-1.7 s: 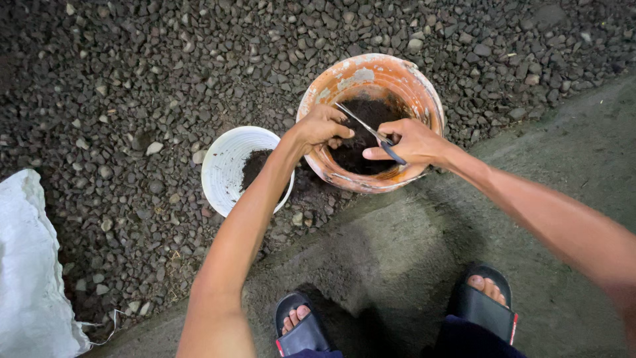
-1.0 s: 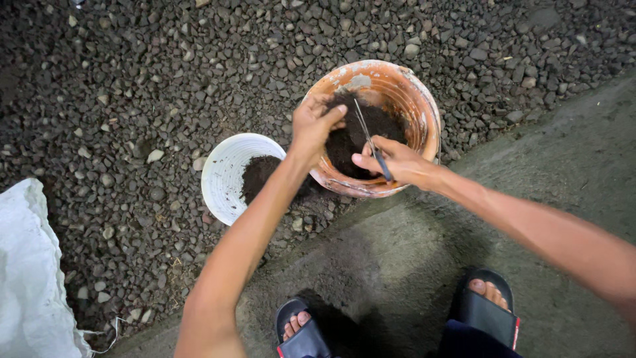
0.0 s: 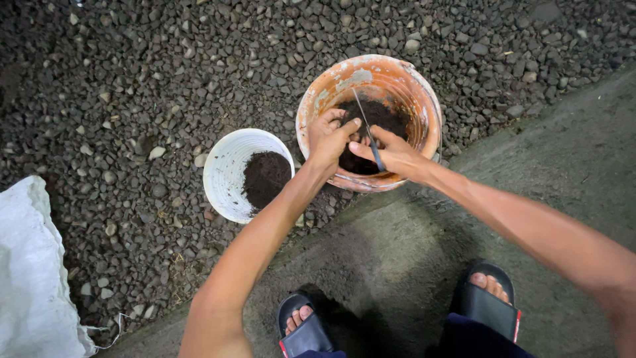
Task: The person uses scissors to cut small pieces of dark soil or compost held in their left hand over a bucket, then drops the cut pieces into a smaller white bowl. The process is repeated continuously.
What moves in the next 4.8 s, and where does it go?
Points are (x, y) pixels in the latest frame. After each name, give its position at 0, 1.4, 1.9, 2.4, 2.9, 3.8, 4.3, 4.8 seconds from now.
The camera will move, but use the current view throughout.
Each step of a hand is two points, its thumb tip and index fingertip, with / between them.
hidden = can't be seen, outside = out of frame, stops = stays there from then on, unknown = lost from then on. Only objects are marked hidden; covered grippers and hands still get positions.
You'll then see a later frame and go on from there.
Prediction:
dark fibrous soil clump: (348, 119) (341, 111) (339, 107) (338, 107) (341, 112) (348, 129) (338, 108) (343, 106)
left hand: (358, 122)/(351, 117) (345, 114)/(348, 107) (346, 112)/(334, 102) (346, 109)/(341, 102) (350, 112)/(341, 110) (355, 137)/(350, 131) (340, 114)/(342, 107) (352, 110)/(351, 102)
right hand: (352, 147)/(363, 150) (354, 153)/(364, 149) (356, 149)/(377, 152) (356, 150)/(371, 147) (363, 153)/(380, 151) (362, 158)/(378, 151) (362, 157)/(377, 161) (352, 146)/(363, 151)

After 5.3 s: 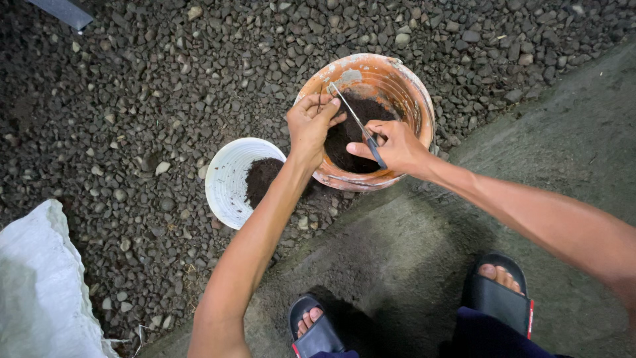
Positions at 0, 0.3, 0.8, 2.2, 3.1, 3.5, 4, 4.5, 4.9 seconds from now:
scissors with dark handles: (365, 132) (366, 136) (370, 138) (375, 127) (425, 101) (417, 118) (426, 112) (428, 100) (435, 139)
worn orange bucket: (363, 122) (363, 122) (363, 122) (363, 122) (363, 122) (350, 143) (356, 146) (360, 150) (366, 148)
dark fibrous soil clump: (325, 102) (332, 110) (329, 106) hidden hidden hidden (250, 182) (227, 166) (225, 156)
left hand: (336, 101)/(333, 100) (343, 113)/(340, 111) (327, 109)/(333, 106) (345, 129)/(347, 117) (260, 173)/(259, 167) (280, 207)/(253, 171) (258, 180)/(250, 169) (241, 171)/(235, 163) (237, 154)/(232, 150)
right hand: (352, 149)/(374, 152) (353, 151)/(369, 153) (355, 154)/(369, 154) (358, 144)/(374, 148) (409, 121)/(428, 84) (406, 140)/(406, 120) (416, 136)/(409, 120) (429, 134)/(435, 97) (421, 165)/(427, 146)

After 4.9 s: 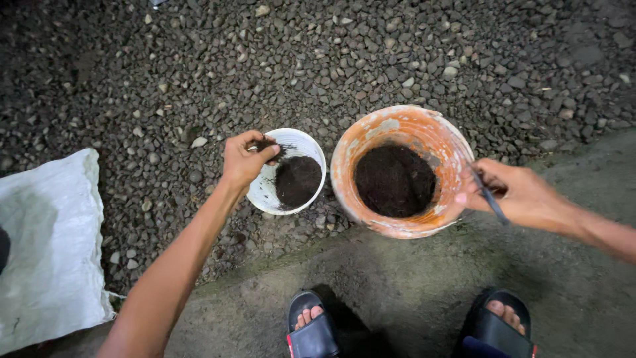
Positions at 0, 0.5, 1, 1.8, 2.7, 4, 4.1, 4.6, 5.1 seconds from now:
scissors with dark handles: (475, 177) (410, 201) (415, 191) (425, 191) (405, 191) (422, 191) (421, 190) (426, 194) (419, 195)
dark fibrous soil clump: (266, 148) (360, 138) (383, 162) (369, 158) (381, 148) (388, 165) (388, 167) (375, 164) (381, 174)
left hand: (278, 148)/(274, 144) (367, 134)/(360, 135) (395, 160)/(390, 158) (380, 159)/(378, 155) (392, 143)/(381, 140) (398, 166)/(386, 161) (398, 169)/(387, 166) (382, 167)/(378, 161) (390, 189)/(379, 150)
right hand: (457, 199)/(464, 181) (396, 221)/(402, 214) (395, 204)/(409, 206) (411, 206)/(422, 213) (384, 210)/(395, 203) (409, 211)/(424, 211) (409, 209)/(423, 211) (412, 214)/(427, 213) (416, 227)/(428, 212)

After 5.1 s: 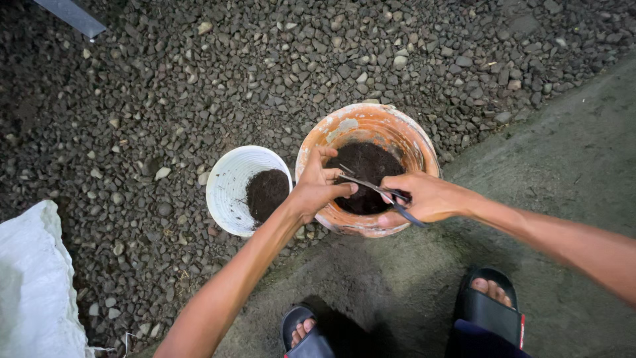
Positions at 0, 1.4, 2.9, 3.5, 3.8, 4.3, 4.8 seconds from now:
dark fibrous soil clump: (343, 177) (353, 167) (356, 177) (343, 163) (349, 169) (345, 168) (348, 174)
left hand: (354, 190)/(337, 154) (366, 166)/(357, 159) (363, 179)/(359, 176) (340, 163)/(340, 157) (353, 169)/(352, 160) (349, 169)/(345, 166) (352, 173)/(347, 171)
right hand: (384, 224)/(395, 205) (370, 213)/(381, 204) (372, 214)/(385, 200) (375, 218)/(384, 205) (363, 218)/(373, 201) (366, 213)/(386, 207) (368, 213)/(386, 207)

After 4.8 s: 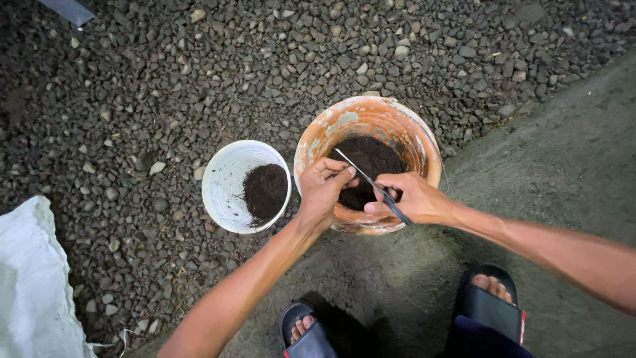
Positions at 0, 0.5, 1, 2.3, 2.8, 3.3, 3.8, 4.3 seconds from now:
scissors with dark handles: (380, 190) (378, 190) (366, 188) (378, 172) (390, 170) (374, 163) (386, 157) (370, 161)
dark fibrous soil clump: hidden hidden hidden hidden hidden hidden (251, 187) (242, 171)
left hand: (353, 170)/(347, 167) (345, 164)/(343, 159) (348, 164)/(344, 152) (332, 156)/(342, 152) (272, 200)/(259, 177) (261, 205)/(260, 180) (257, 197)/(253, 179) (252, 177)/(245, 161)
right hand: (368, 211)/(387, 204) (366, 213)/(372, 200) (355, 210)/(365, 199) (366, 194)/(375, 193) (389, 193)/(408, 179) (390, 168)/(388, 160) (397, 174)/(392, 155) (374, 186)/(388, 169)

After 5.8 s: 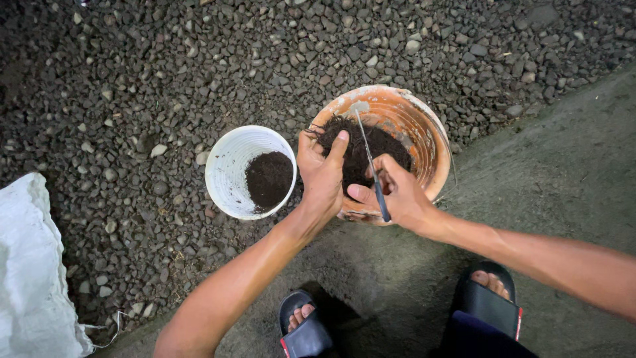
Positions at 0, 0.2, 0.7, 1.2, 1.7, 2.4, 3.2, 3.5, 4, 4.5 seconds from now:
scissors with dark handles: (374, 172) (379, 170) (384, 178) (393, 184) (391, 181) (392, 180) (402, 180) (404, 177) (408, 189) (390, 177)
dark fibrous soil clump: (333, 134) (332, 136) (340, 145) (341, 156) (350, 163) (357, 172) (353, 171) (354, 171) (346, 144) (356, 152)
left hand: (345, 135)/(330, 121) (344, 137)/(330, 130) (353, 146)/(341, 139) (354, 157)/(346, 149) (363, 170)/(354, 159) (370, 188)/(359, 146) (364, 188)/(355, 137) (367, 190)/(356, 135) (362, 149)/(346, 142) (370, 156)/(362, 150)
right hand: (353, 194)/(370, 182) (363, 190)/(382, 186) (371, 202)/(381, 190) (382, 205)/(401, 201) (382, 204)/(401, 199) (390, 220)/(398, 192) (401, 214)/(405, 191) (395, 204)/(408, 196) (397, 216)/(400, 199) (374, 209)/(387, 191)

